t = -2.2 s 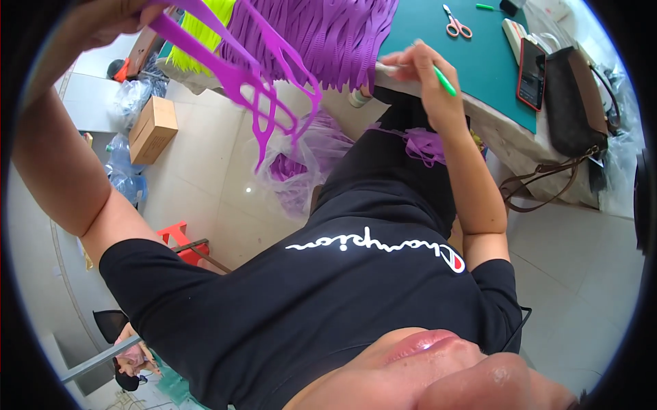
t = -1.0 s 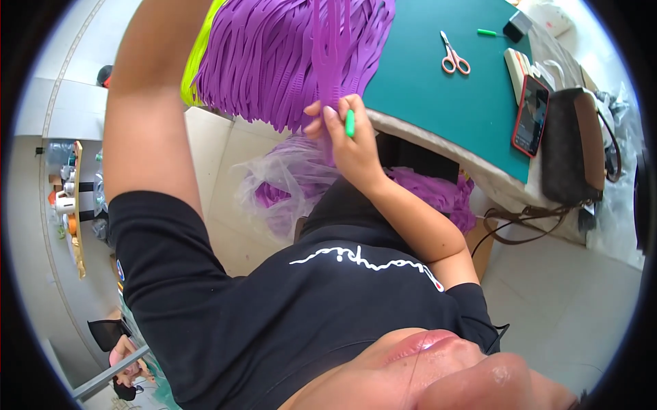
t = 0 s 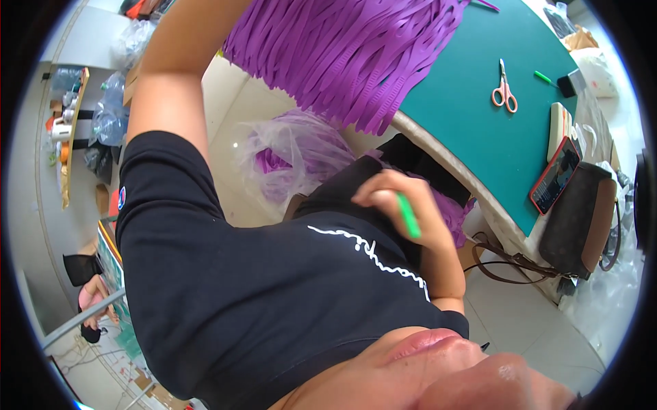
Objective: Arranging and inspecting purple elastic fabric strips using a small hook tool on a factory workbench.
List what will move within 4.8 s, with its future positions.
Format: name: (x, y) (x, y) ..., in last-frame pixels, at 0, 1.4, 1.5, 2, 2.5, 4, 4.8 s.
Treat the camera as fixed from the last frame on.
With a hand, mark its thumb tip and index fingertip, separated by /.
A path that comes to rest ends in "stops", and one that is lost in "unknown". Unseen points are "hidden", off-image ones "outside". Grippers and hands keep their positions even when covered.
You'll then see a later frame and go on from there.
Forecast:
green-handled hook tool: (407, 212) (473, 275) (434, 246) (418, 212) (555, 356) (493, 245) (367, 156)
tangle of thin purple scraps: (451, 213) (451, 213) (451, 213) (416, 184) (531, 279) hidden hidden
bundle of untrimmed purple strap sheets: hidden hidden hidden hidden hidden (294, 164) (184, 155)
left hand: outside (290, 193)/(289, 193) (303, 183)/(296, 163) (291, 169)/(292, 168) (293, 165)/(288, 160) (278, 146)/(276, 147) (133, 107)/(158, 88)
right hand: (374, 196)/(371, 197) (475, 353)/(467, 290) (458, 322)/(439, 262) (410, 208)/(427, 199) (573, 327)/(559, 340) (493, 215)/(491, 218) (345, 150)/(361, 147)

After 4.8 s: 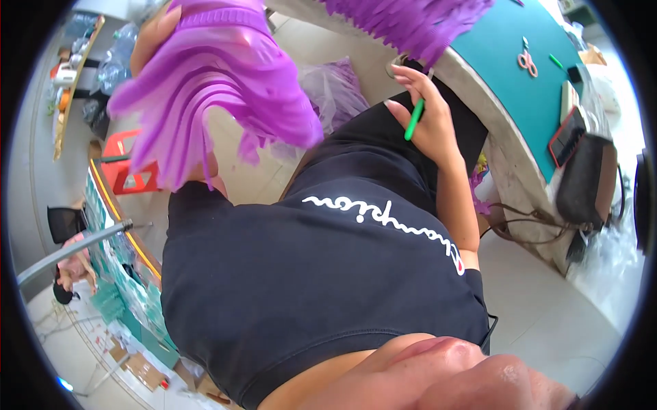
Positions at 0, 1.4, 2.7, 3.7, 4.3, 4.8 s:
green-handled hook tool: (418, 111) (489, 196) (508, 184) (518, 168) (513, 181) (507, 190)
bundle of untrimmed purple strap sheets: (216, 77) (433, 160) (479, 159) (477, 139) (480, 149) (481, 155)
left hand: (166, 13)/outside (367, 134)/(350, 160) (476, 148)/(477, 141) (484, 141)/(488, 133) (481, 150)/(485, 137) (486, 148)/(487, 136)
right hand: (394, 102)/(413, 101) (478, 183)/(487, 194) (497, 172)/(497, 170) (509, 156)/(502, 155) (505, 155)/(511, 158) (490, 159)/(502, 172)

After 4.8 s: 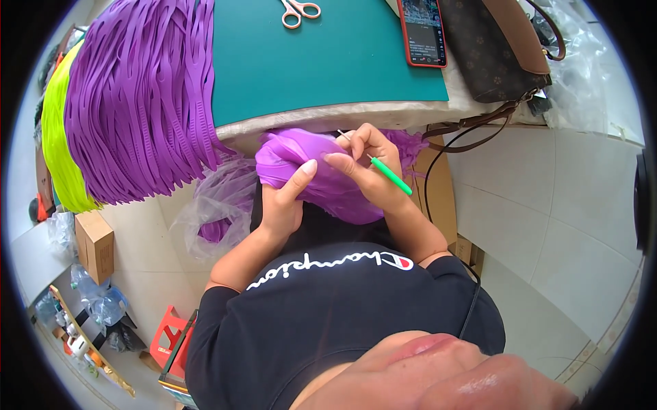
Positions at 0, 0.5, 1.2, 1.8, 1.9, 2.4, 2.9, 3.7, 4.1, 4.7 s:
green-handled hook tool: (380, 166) (359, 172) (396, 177) (547, 217) (549, 222) (547, 211) (558, 219) (521, 202) (498, 199) (459, 196)
bundle of untrimmed purple strap sheets: (316, 172) (311, 176) (327, 176) (329, 176) (330, 176) (333, 178) (332, 178) (333, 181) (331, 181) (325, 196)
left hand: (312, 164)/(306, 142) (314, 165)/(308, 150) (305, 162)/(312, 150) (273, 150)/(284, 142) (273, 151)/(281, 140) (277, 151)/(284, 141) (272, 153)/(282, 145) (273, 165)/(285, 150) (275, 167)/(285, 149) (305, 218)/(322, 199)
right hand: (330, 163)/(356, 157) (333, 164)/(346, 158) (358, 147)/(377, 154) (559, 183)/(553, 190) (563, 191)/(558, 198) (562, 179)/(556, 189) (572, 189)/(565, 200) (518, 155)/(523, 177) unknown

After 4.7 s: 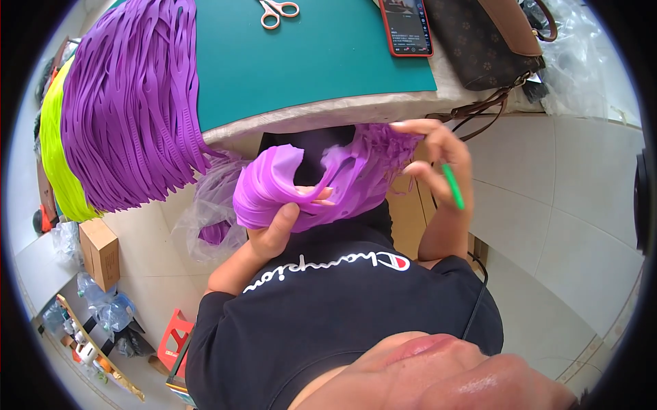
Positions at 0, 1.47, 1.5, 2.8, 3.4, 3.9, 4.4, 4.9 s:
green-handled hook tool: (450, 178) (391, 184) (389, 184) (370, 176) (379, 178) (376, 185) (381, 175) (387, 184)
bundle of untrimmed purple strap sheets: (308, 184) (315, 173) (315, 177) (298, 172) (314, 178) (311, 183) (313, 186) (309, 184)
left hand: (289, 208)/(306, 189) (314, 197)/(327, 157) (317, 196)/(331, 161) (321, 166)/(318, 155) (336, 191)/(332, 172) (320, 186)/(328, 171) (326, 242)/(332, 180) (318, 201)/(322, 170)
right hand: (406, 166)/(438, 158) (356, 148)/(378, 163) (352, 150)/(375, 163) (346, 161)/(346, 152) (355, 162)/(360, 164) (348, 193)/(357, 180) (339, 168)/(364, 162) (344, 182)/(370, 172)

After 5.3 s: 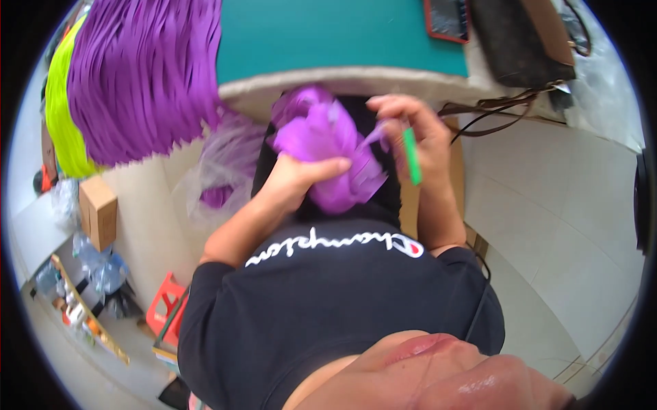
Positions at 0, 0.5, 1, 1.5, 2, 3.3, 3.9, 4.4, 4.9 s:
green-handled hook tool: (410, 147) (413, 135) (405, 144) (405, 150) (401, 154) (411, 166) (419, 188) (452, 207) (444, 173)
bundle of untrimmed purple strap sheets: (325, 147) (317, 146) (316, 148) (324, 152) (322, 148) (322, 150) (312, 159) (327, 174) (304, 169)
right hand: (384, 124)/(388, 116) (380, 140)/(373, 139) (373, 144)/(370, 144) (371, 151)/(383, 147) (360, 167)/(386, 156) (370, 149)/(396, 149) (375, 154)/(402, 164) (416, 172)/(439, 187) (407, 148)/(434, 159)

